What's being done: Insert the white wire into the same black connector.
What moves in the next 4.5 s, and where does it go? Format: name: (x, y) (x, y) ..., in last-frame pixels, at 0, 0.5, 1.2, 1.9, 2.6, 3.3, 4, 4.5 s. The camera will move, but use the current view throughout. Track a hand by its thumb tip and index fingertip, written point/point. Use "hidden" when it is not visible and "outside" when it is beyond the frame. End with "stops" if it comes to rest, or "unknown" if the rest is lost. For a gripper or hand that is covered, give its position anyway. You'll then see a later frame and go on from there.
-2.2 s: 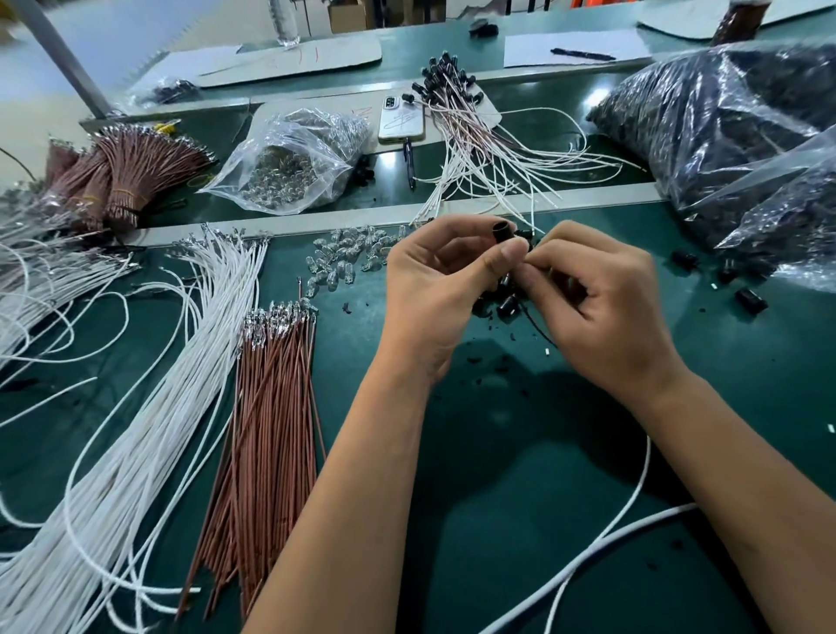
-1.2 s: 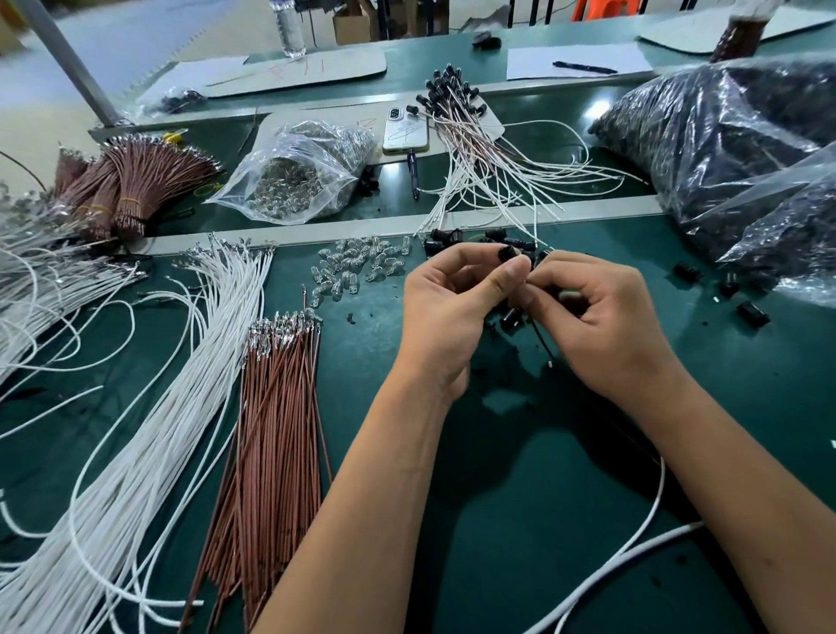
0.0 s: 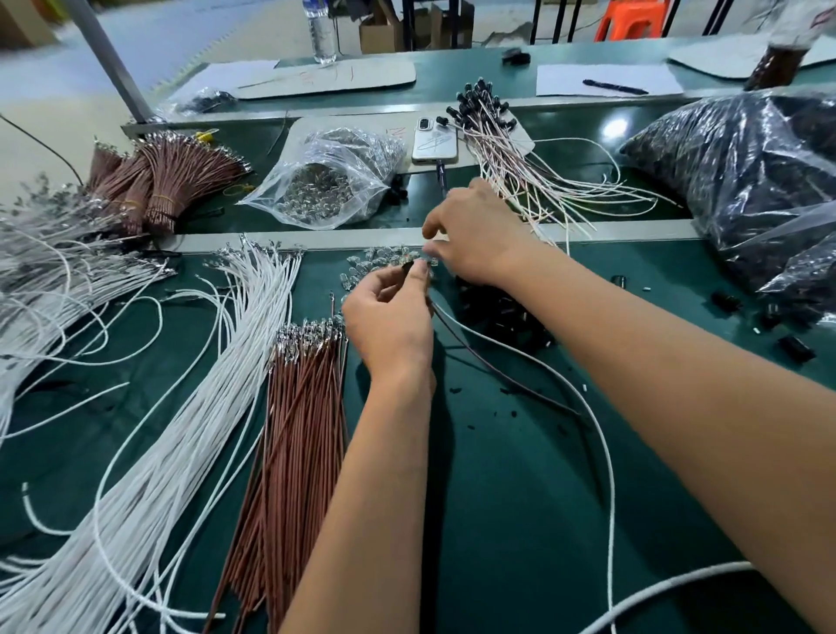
black connector: (409, 268) (467, 271) (530, 293) (536, 292) (540, 309) (553, 313) (559, 308) (568, 308)
white wire: (594, 421) (625, 421) (658, 456) (662, 473) (676, 461) (685, 464) (699, 474) (701, 470)
brown wire: (503, 375) (534, 397) (540, 404) (546, 410) (540, 434) (515, 461) (485, 463) (488, 462)
small clear bulb: hidden (453, 220) (560, 284) (553, 291) (552, 303) (562, 307) (568, 304) (578, 302)
left hand: (419, 264)/(420, 277) (482, 283)/(469, 270) (533, 316)/(535, 292) (545, 319)/(527, 288) (545, 329)/(536, 305) (551, 336)/(545, 310) (561, 329)/(555, 309) (567, 327)/(557, 312)
right hand: (418, 240)/(426, 228) (448, 222)/(466, 224) (571, 285)/(574, 277) (576, 289)/(571, 286) (561, 308)/(560, 304) (566, 316)/(567, 308) (568, 309)/(570, 304) (580, 295)/(594, 308)

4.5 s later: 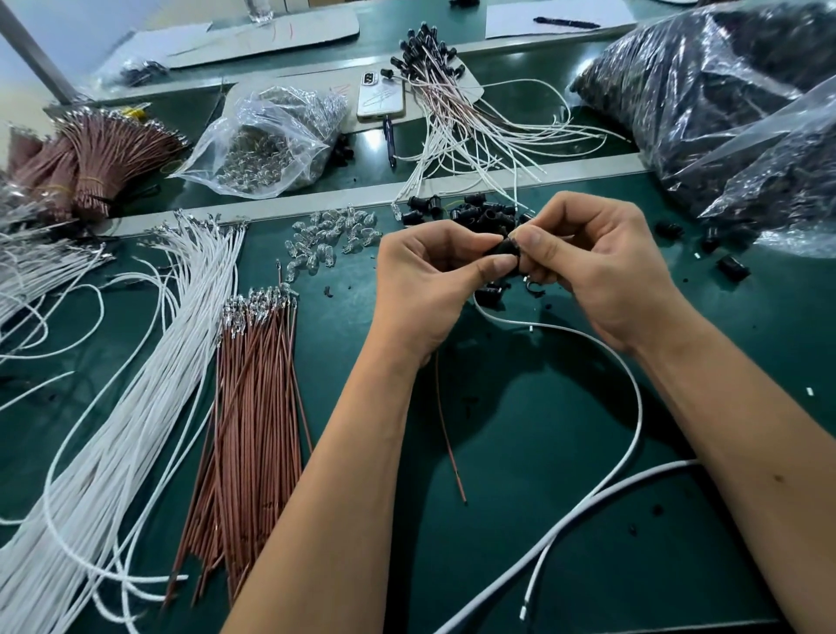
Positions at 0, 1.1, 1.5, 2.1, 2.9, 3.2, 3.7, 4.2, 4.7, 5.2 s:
black connector: (504, 248) (511, 227) (512, 224) (515, 229) (522, 234) (514, 252) (509, 262) (517, 254) (525, 242) (530, 229)
white wire: (636, 390) (642, 392) (632, 396) (633, 402) (633, 409) (638, 412) (644, 417) (643, 417) (651, 424) (643, 426)
brown wire: (440, 408) (470, 392) (438, 385) (435, 402) (414, 395) (419, 401) hidden hidden hidden hidden
small clear bulb: (512, 241) (517, 219) (519, 216) (525, 222) hidden hidden hidden hidden hidden hidden
left hand: (507, 268)/(495, 254) (513, 255)/(497, 245) (509, 247)/(497, 238) (514, 249)/(503, 237) (502, 242)/(510, 253) (511, 266)/(499, 258) (508, 273)/(504, 276) (510, 265)/(511, 270) (524, 254)/(513, 269) (527, 240)/(527, 270)
right hand: (514, 233)/(527, 244) (534, 211)/(514, 210) (527, 218)/(513, 205) (535, 201)/(516, 241) (533, 196)/(528, 233) (520, 226)/(539, 271) (506, 249)/(554, 280) (521, 240)/(555, 275) (530, 206)/(545, 278) (544, 188)/(567, 266)

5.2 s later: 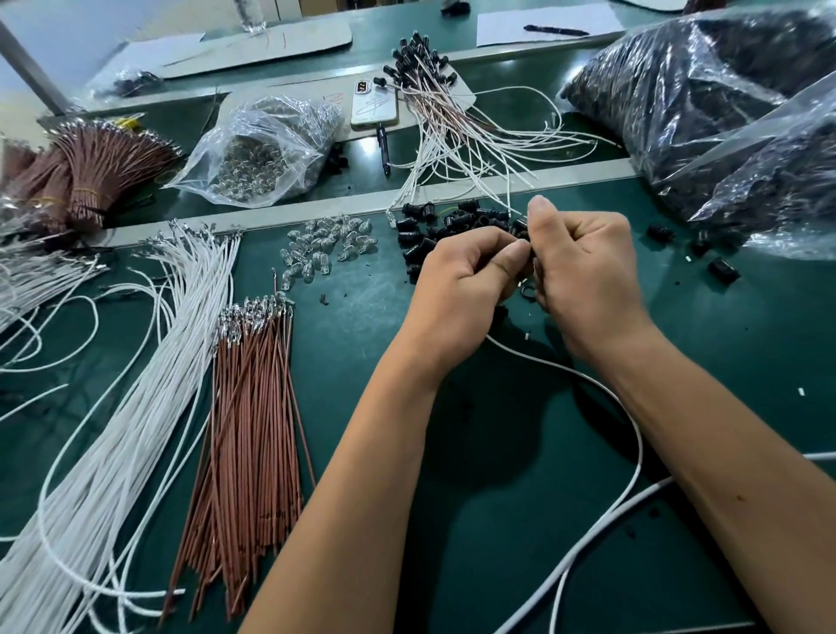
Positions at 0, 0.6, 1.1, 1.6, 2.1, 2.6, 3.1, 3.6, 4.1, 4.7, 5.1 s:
black connector: (521, 235) (494, 237) (492, 255) (500, 240) (503, 242) (489, 228) (518, 236) (518, 252) (518, 267) (526, 259) (534, 251)
white wire: (636, 429) (617, 409) (614, 416) (615, 417) (619, 418) (583, 433) (597, 432) (585, 433) (605, 430) (611, 434) (617, 432)
brown wire: hidden hidden hidden hidden hidden (420, 394) (441, 323) (463, 254) (483, 276) (488, 298) (491, 315)
small clear bulb: hidden (506, 231) (506, 251) (508, 234) (508, 235) (502, 226) (514, 237) (527, 248) hidden hidden hidden
left hand: (519, 247)/(520, 276) (494, 248)/(484, 250) (493, 268)/(483, 268) (492, 250)/(487, 254) (494, 252)/(495, 254) (471, 220)/(490, 242) (505, 246)/(506, 264) (513, 259)/(501, 262) (514, 282)/(499, 274) (511, 270)/(511, 270) (517, 260)/(523, 277)
right hand: (535, 195)/(558, 271) (510, 250)/(503, 228) (507, 259)/(523, 259) (515, 234)/(507, 239) (508, 239)/(518, 247) (531, 207)/(511, 236) (523, 212)/(536, 260) (544, 217)/(564, 254) (518, 232)/(549, 283) (534, 220)/(558, 280) (537, 199)/(564, 270)

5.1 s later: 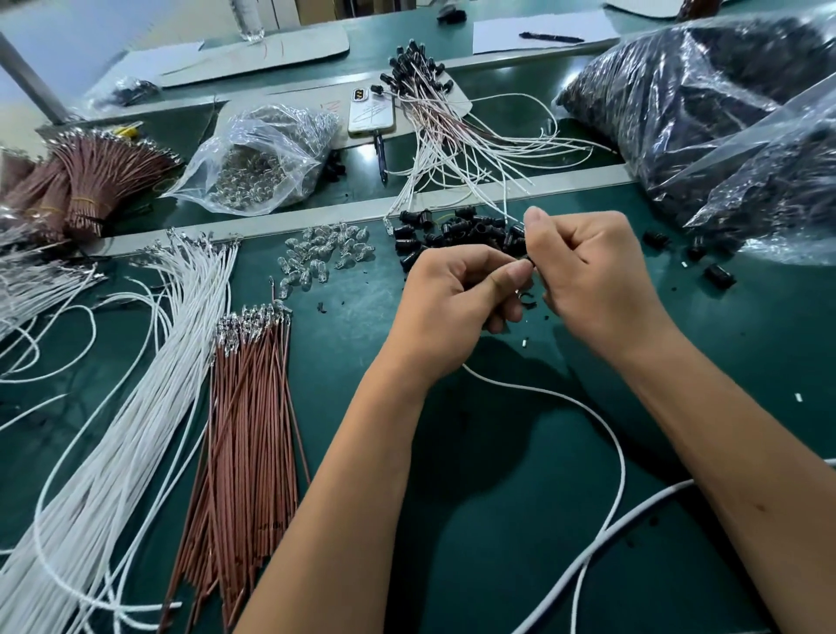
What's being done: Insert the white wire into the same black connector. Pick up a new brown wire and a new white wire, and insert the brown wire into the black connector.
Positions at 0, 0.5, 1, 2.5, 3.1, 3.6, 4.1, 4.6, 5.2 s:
black connector: (530, 260) (483, 151) (498, 24) (506, 74) stops
white wire: (615, 442) (614, 399) (590, 196) (544, 91) (541, 121) stops
brown wire: (484, 330) (487, 355) (535, 68) (534, 83) (550, 107) stops
brown wire: hidden hidden hidden hidden hidden hidden hidden (255, 376) (450, 171)
left hand: (514, 268)/(520, 285) (498, 159)/(494, 160) (515, 13)/(516, 40) (491, 105)/(477, 129) (328, 257)/(329, 238) (354, 269)/(363, 252) (333, 235)/(320, 220) (199, 260)/(188, 245) (393, 195)/(398, 189)
right hand: (533, 207)/(561, 277) (478, 255)/(480, 275) (548, 90)/(535, 110) (518, 115)/(511, 125) (387, 241)/(369, 239) (399, 251)/(399, 239) (332, 202)/(337, 217) (274, 337)/(263, 330) (475, 162)/(503, 139)

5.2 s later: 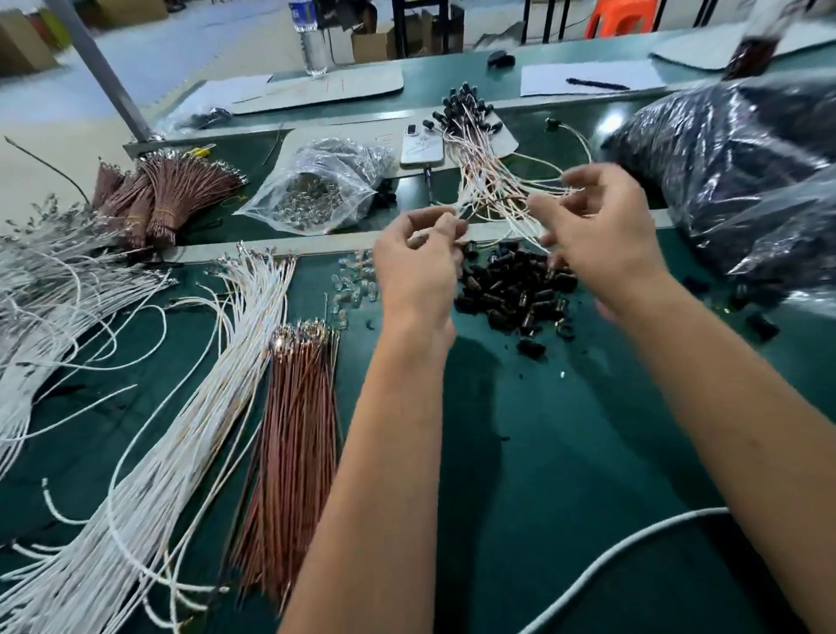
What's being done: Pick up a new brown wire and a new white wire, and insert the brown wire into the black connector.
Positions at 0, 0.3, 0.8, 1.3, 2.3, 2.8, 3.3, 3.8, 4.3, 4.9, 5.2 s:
brown wire: (503, 209) (494, 229) (545, 225) (575, 227) (641, 233) (641, 238) (647, 243) (598, 252) (595, 262) (605, 259) (610, 257)
black connector: hidden hidden hidden (524, 256) (515, 267) (524, 270) (524, 271) (534, 270) (540, 274) (549, 270) (531, 267)
left hand: (448, 228)/(454, 223) (484, 222)/(480, 216) (535, 255)/(528, 247) (540, 262)/(530, 250) (516, 283)/(495, 260) (527, 285)/(516, 269) (525, 280)/(513, 270) (545, 281)/(516, 263) (529, 265)/(532, 264) (544, 282)/(539, 263) (532, 280)/(523, 266)
right hand: (527, 202)/(553, 183) (537, 255)/(578, 235) (516, 293)/(519, 305) (519, 300)/(522, 316) (569, 245)/(587, 243) (566, 252)/(585, 249) (562, 255)/(585, 253) (542, 269)/(538, 277) (555, 269)/(547, 274) (565, 259)/(558, 274) (569, 257)/(559, 257)

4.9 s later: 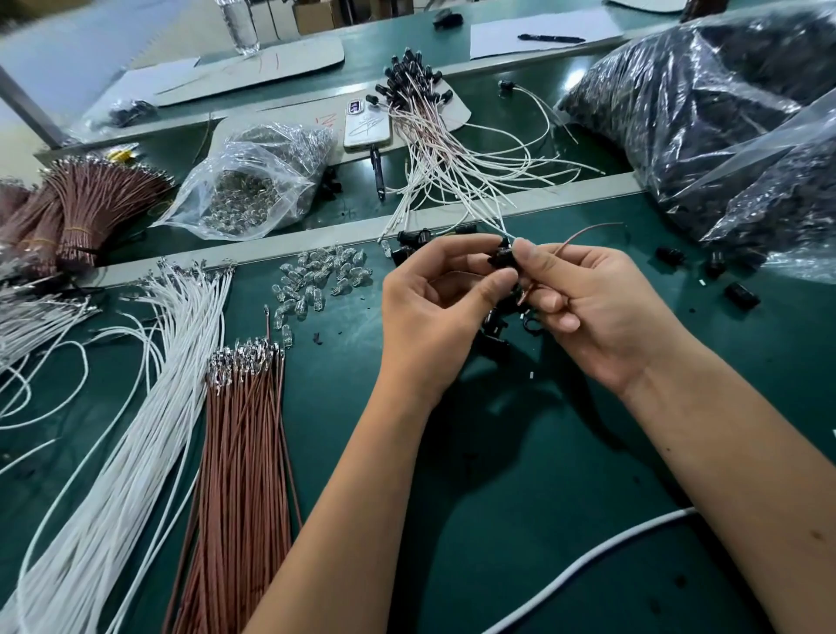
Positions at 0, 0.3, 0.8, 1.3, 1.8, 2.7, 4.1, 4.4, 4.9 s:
brown wire: (564, 243) (571, 239) (552, 235) (548, 240) (552, 235) (568, 211) (596, 230) (592, 239) (571, 229)
black connector: (504, 260) (486, 258) (502, 270) (506, 268) (503, 272) (499, 268) (500, 275) (504, 280) (502, 283)
left hand: (501, 275)/(493, 253) (487, 273)/(476, 257) (500, 280)/(487, 289) (484, 270)/(495, 273) (480, 275)/(485, 283) (390, 240)/(418, 288) (503, 291)/(488, 279) (505, 298)/(494, 283) (506, 303)/(487, 294)
right hand: (520, 247)/(515, 264) (525, 243)/(515, 243) (510, 265)/(492, 263) (520, 251)/(507, 266) (510, 257)/(508, 267) (508, 256)/(509, 259) (505, 253)/(525, 258) (517, 253)/(514, 268) (502, 247)/(477, 262)

